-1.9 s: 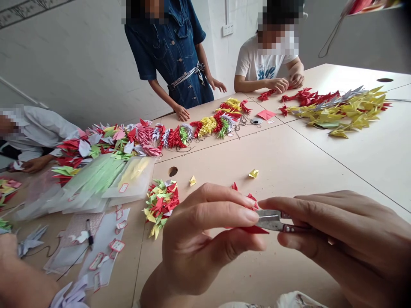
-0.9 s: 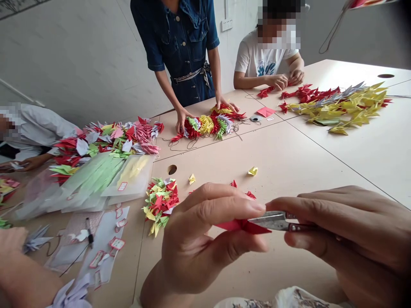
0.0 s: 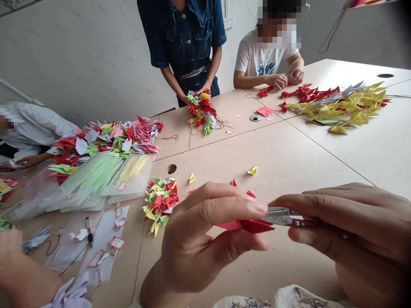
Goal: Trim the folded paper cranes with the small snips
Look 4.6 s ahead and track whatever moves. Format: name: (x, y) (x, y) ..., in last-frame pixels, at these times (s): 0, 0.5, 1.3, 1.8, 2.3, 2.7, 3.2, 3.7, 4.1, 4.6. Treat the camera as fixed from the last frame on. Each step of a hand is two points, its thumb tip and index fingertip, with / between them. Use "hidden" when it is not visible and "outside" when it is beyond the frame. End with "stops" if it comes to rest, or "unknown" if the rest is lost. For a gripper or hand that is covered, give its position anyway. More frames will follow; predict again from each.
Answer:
red paper crane: (244, 226) (246, 222) (248, 217) (249, 211) (245, 212) (245, 212) (244, 210) (245, 212) (246, 212) (246, 208)
left hand: (263, 241)/(272, 210) (262, 234)/(266, 203) (258, 226)/(260, 200) (251, 223)/(248, 209) (252, 225)/(239, 211) (257, 224)/(238, 212) (256, 226)/(239, 212) (260, 229)/(245, 213) (258, 228)/(247, 213) (257, 225)/(246, 202)
right hand: (281, 230)/(264, 200) (284, 240)/(260, 212) (283, 230)/(270, 224) (282, 242)/(265, 222) (280, 231)/(259, 218) (277, 228)/(257, 213) (287, 230)/(266, 208) (282, 238)/(261, 201) (285, 233)/(259, 209) (283, 230)/(264, 197)

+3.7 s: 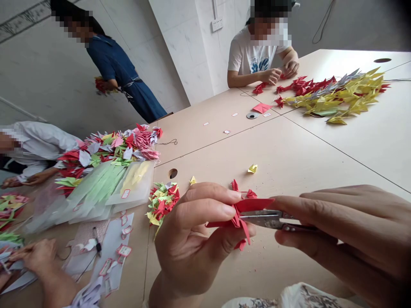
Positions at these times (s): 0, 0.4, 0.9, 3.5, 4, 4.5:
red paper crane: (238, 216) (238, 216) (237, 212) (244, 214) (242, 212) (251, 204)
small metal snips: (279, 220) (279, 220) (286, 218) (283, 219) (281, 196) (280, 181)
left hand: (252, 231)/(238, 217) (250, 231)/(239, 217) (248, 228)/(238, 206) (263, 235)/(236, 206) (267, 235)/(236, 202) (278, 210)/(262, 205)
right hand: (281, 238)/(256, 202) (282, 233)/(254, 210) (281, 229)/(259, 198) (281, 245)/(263, 221) unknown

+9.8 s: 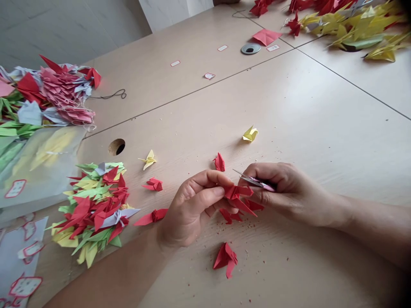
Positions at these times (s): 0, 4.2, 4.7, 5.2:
red paper crane: (236, 196) (236, 196) (224, 189) (215, 184)
small metal snips: (256, 181) hidden (255, 165) (250, 189)
left hand: (243, 186)/(230, 186) (254, 223)/(231, 200) (249, 205)/(218, 196) (237, 196)/(212, 189)

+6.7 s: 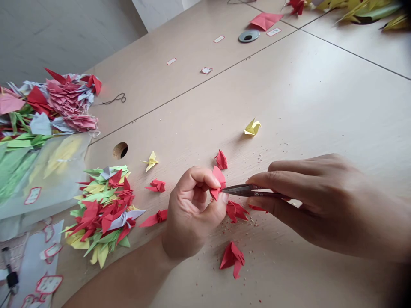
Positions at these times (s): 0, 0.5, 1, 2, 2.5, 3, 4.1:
red paper crane: (218, 185) (219, 186) (220, 181) (225, 187) (225, 188) (216, 163) (227, 175)
small metal snips: (253, 190) (255, 191) (257, 175) (250, 187) (251, 186) hidden (253, 179)
left hand: (237, 192)/(217, 194) (234, 192)/(220, 200) (235, 181)/(229, 172) (247, 174)/(228, 177) (244, 174)/(225, 176) (228, 163)/(212, 158) (245, 169)/(217, 172)
right hand: (252, 188)/(255, 201) (252, 188)/(256, 202) (249, 173)/(252, 184) (256, 182)/(255, 190) (258, 180)/(254, 187) unknown

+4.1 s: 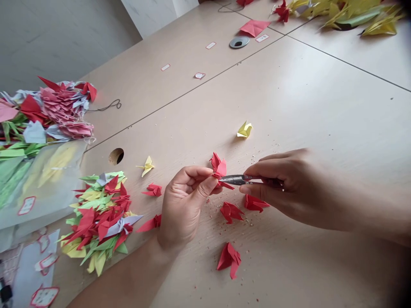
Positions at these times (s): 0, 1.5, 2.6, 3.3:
right hand: (241, 178)/(267, 198) (229, 184)/(265, 199) (237, 186)/(267, 203) (234, 187)/(266, 205)

